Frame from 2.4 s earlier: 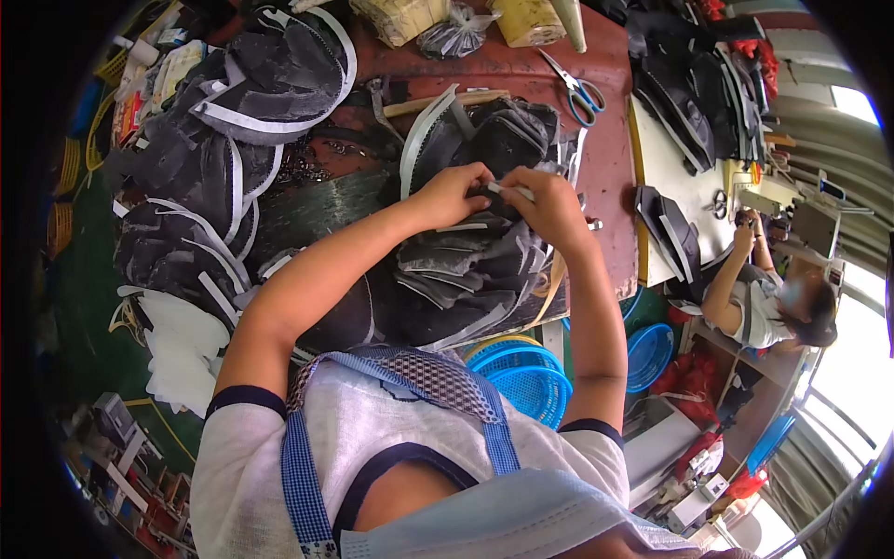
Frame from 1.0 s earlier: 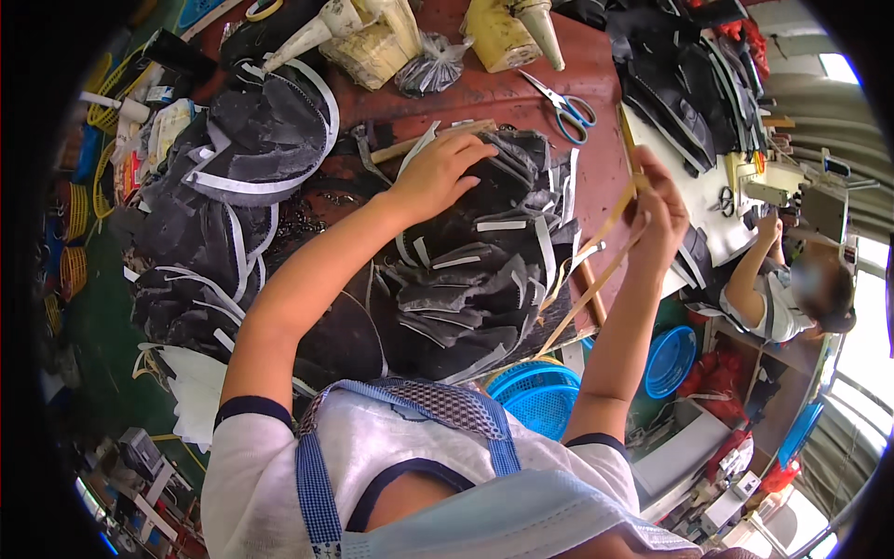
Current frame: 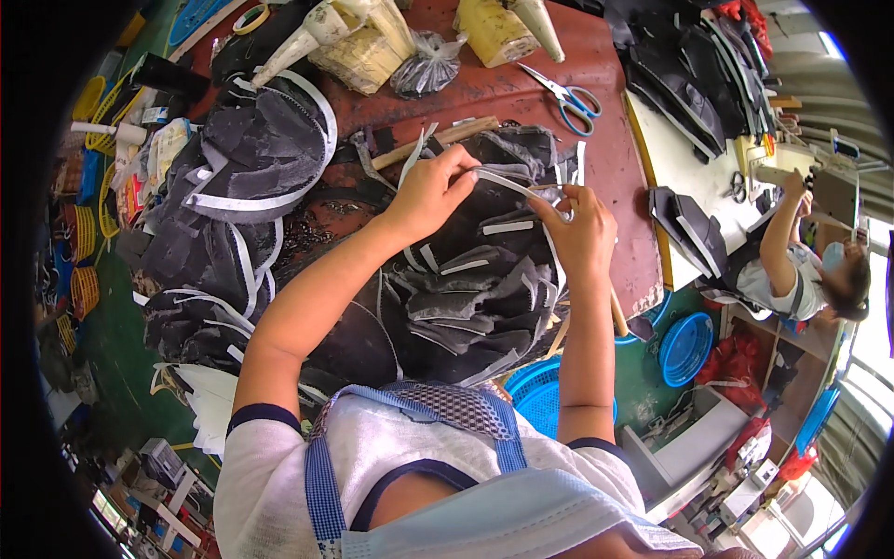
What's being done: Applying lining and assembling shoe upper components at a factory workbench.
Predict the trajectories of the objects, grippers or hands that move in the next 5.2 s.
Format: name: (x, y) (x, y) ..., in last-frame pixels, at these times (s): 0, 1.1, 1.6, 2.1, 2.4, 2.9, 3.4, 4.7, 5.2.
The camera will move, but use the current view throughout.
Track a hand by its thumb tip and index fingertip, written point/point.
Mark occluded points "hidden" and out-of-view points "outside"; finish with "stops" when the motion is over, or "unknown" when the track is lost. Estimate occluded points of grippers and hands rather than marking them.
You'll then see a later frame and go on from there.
white tape strip with tan backing: (548, 198) (558, 256) (512, 184) (516, 203) (519, 203) (540, 193) (534, 185) (612, 187) (556, 171)
left hand: (474, 177)/(472, 170) (482, 194)/(476, 170) (487, 184)/(480, 183) (485, 177)/(475, 181) (478, 176)/(469, 179) (474, 172)/(472, 173) (469, 165)/(480, 160) (479, 206)/(473, 161) (480, 205)/(473, 183)
right hand: (532, 201)/(567, 191) (496, 178)/(501, 181) (493, 185)/(508, 185) (496, 203)/(509, 204) (509, 206)/(534, 199) (531, 200)/(576, 194) (527, 196)/(571, 190) (628, 103)/(620, 104) (492, 189)/(492, 182)

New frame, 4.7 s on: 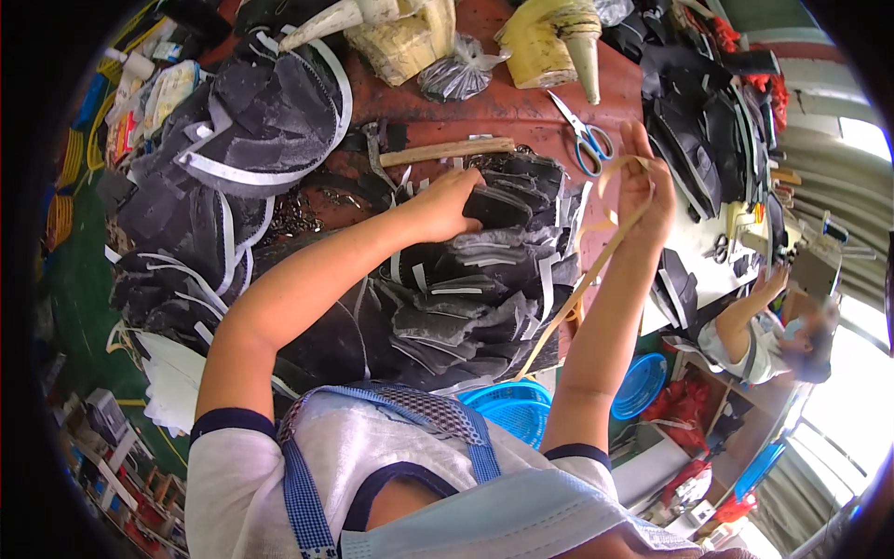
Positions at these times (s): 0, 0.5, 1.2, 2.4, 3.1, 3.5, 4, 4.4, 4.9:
white tape strip with tan backing: (615, 238) (566, 210) (548, 198) (542, 218) (607, 241) (618, 261) (602, 257) (570, 251) (559, 266)
left hand: (477, 224)/(480, 178) (481, 226)/(478, 202) (502, 214)/(506, 198) (505, 207)/(499, 205) (503, 204)/(500, 200) (506, 218)/(496, 184) (508, 219)/(497, 189) (502, 222)/(490, 196) (504, 214)/(495, 187)
right hand: (651, 162)/(643, 160) (498, 214)/(499, 206) (533, 224)/(551, 216) (542, 225)/(559, 220) (647, 206)/(638, 205) (664, 217)/(663, 204) (617, 226)/(612, 225) (569, 192)/(563, 196) (512, 202)/(513, 193)

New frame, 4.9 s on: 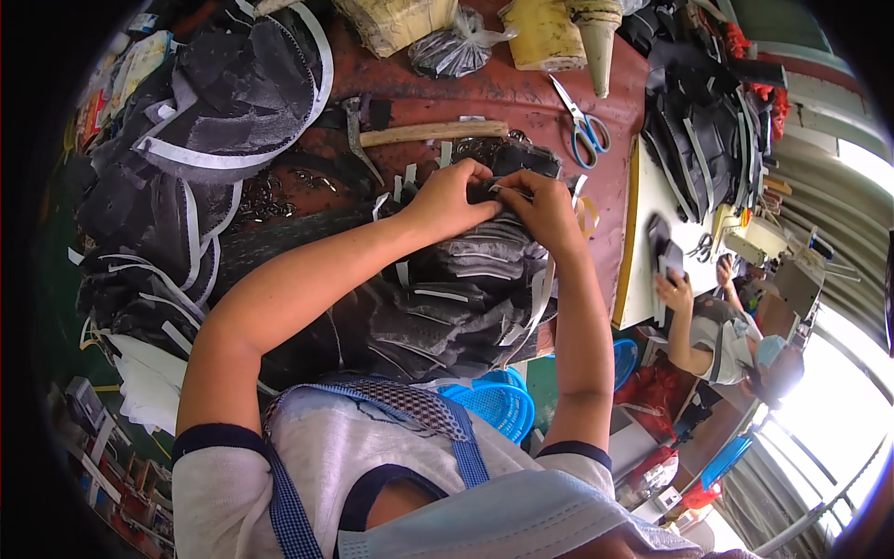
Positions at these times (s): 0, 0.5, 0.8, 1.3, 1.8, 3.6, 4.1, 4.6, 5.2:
white tape strip with tan backing: (548, 266) (540, 199) (542, 183) (575, 268) (551, 265) hidden (194, 447) (199, 465) (199, 465)
left hand: (493, 207)/(485, 176) (489, 191)/(484, 183) (495, 193)/(507, 180) (511, 165)/(515, 146) (529, 177)/(522, 168) unknown
right hand: (503, 194)/(504, 184) (533, 204)/(555, 193) (537, 196)/(565, 185) (615, 198)/(609, 194) (538, 182)/(547, 173) (294, 389)/(274, 334) (345, 365)/(332, 351) (424, 323)/(415, 307) (202, 397)/(187, 396)

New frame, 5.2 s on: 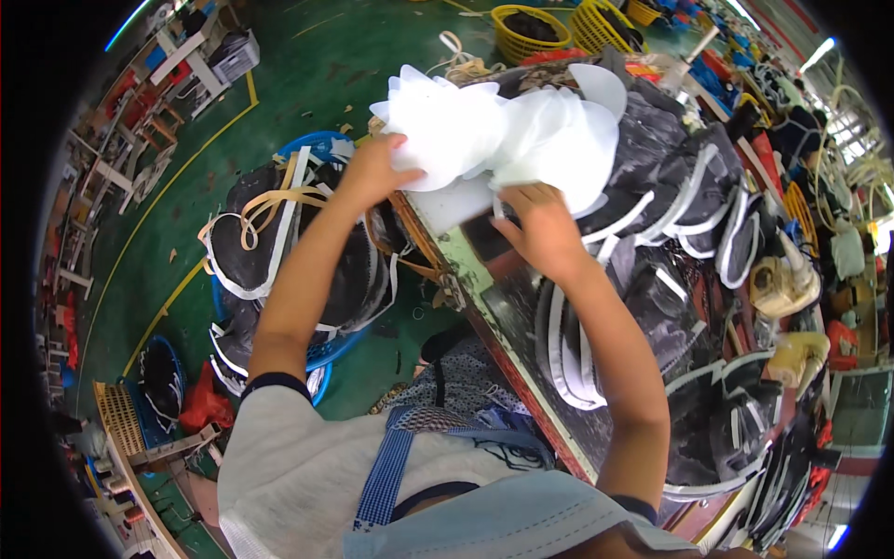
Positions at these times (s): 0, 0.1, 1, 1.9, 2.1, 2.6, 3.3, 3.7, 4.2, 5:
white crescent toe lining: hidden hidden (625, 370) (612, 442) (602, 459) (566, 426) (577, 426) (581, 423) (580, 430) hidden
black shoe upper with grey lining: (650, 307) (650, 307) (650, 307) (641, 393) (642, 408) (595, 349) (595, 349) (601, 352) (594, 364) (597, 396)
left hand: (412, 173)/(401, 142) (425, 188)/(410, 153) (613, 348)/(632, 319) (676, 319)/(669, 333) (708, 324)/(703, 333) (616, 312)/(613, 284) (618, 312)/(610, 288) (619, 314)/(612, 298) (599, 325)/(608, 312) (575, 372)/(611, 338)
right hand: (501, 221)/(505, 196) (458, 183)/(470, 158) (646, 374)/(654, 367) (678, 361)/(713, 330) (681, 392)/(727, 350) (587, 377)/(597, 341) (590, 369)/(600, 338) (601, 365)/(626, 335) (633, 348)/(640, 342) (615, 426)/(642, 399)

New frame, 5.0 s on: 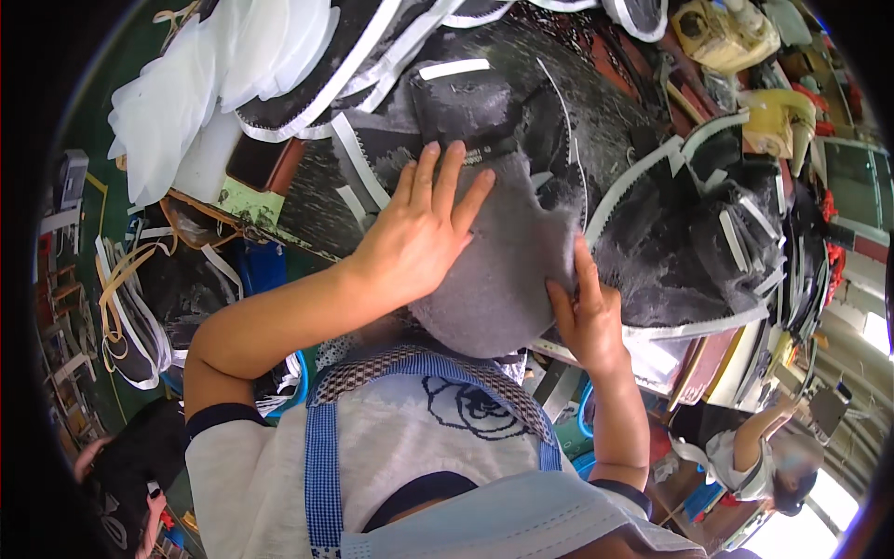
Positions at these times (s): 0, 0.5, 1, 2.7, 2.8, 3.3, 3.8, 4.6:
black shoe upper with grey lining: (496, 259) (516, 265) (526, 249) hidden hidden hidden hidden hidden
black shoe upper with grey lining: (468, 109) (468, 109) (468, 109) (474, 148) (488, 142) (425, 163) (488, 204) (467, 190)
left hand: (461, 233)/(483, 167) (466, 250)/(495, 210) (479, 298)/(508, 272) (426, 141)/(423, 80) (460, 96)/(456, 45) (422, 94)/(415, 34) (486, 143)/(486, 128) (479, 119)/(475, 86)
right hand: (556, 279)/(574, 232) (569, 224)/(584, 220) (563, 182)/(589, 160) (654, 401)/(655, 391) (681, 347)/(691, 328) (456, 96)/(501, 55) (537, 185)/(564, 132) (494, 211)/(501, 156)

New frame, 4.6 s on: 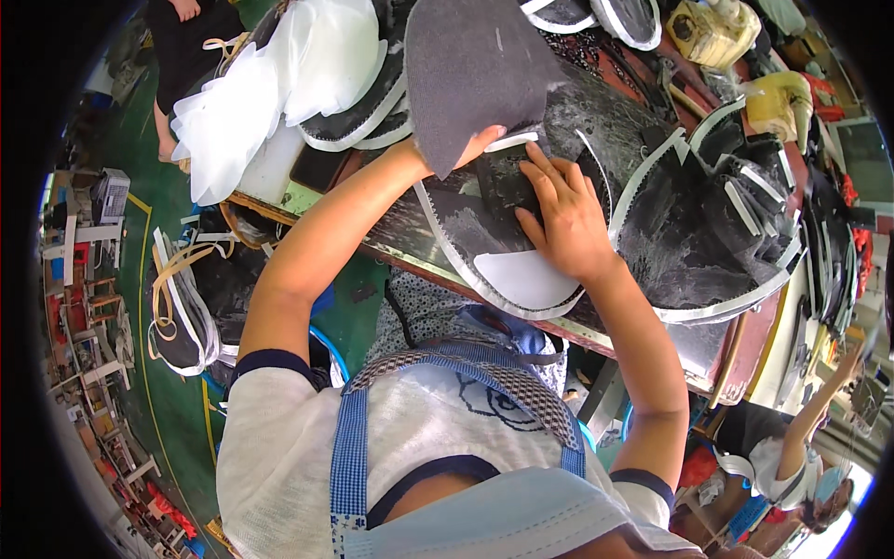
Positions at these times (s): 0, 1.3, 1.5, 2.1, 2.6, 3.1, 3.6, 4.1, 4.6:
black shoe upper with grey lining: (503, 203) (544, 229) (545, 230) (474, 217) (641, 435) (531, 486) hidden hidden hidden
black shoe upper with grey lining: (701, 235) (701, 235) (701, 235) (701, 235) (701, 235) (701, 235) (685, 229) (750, 283) (803, 254)
white crescent toe lining: hidden hidden hidden hidden hidden hidden hidden (227, 130) (243, 151)
left hand: (506, 136)/(500, 108) (477, 170)/(504, 143) (502, 204)/(503, 156) (468, 195)/(477, 142) (450, 134)/(459, 94) (498, 174)/(522, 145) (586, 237)/(619, 194) (245, 150)/(223, 127) (217, 172)/(199, 174)
right hand: (527, 214)/(528, 164) (631, 198)/(613, 215) (586, 252)/(603, 248) (478, 146)/(506, 119) (682, 470)/(690, 481) (585, 507)/(588, 521) (720, 228)/(758, 192) (811, 306)/(833, 258) (873, 294)/(880, 248)

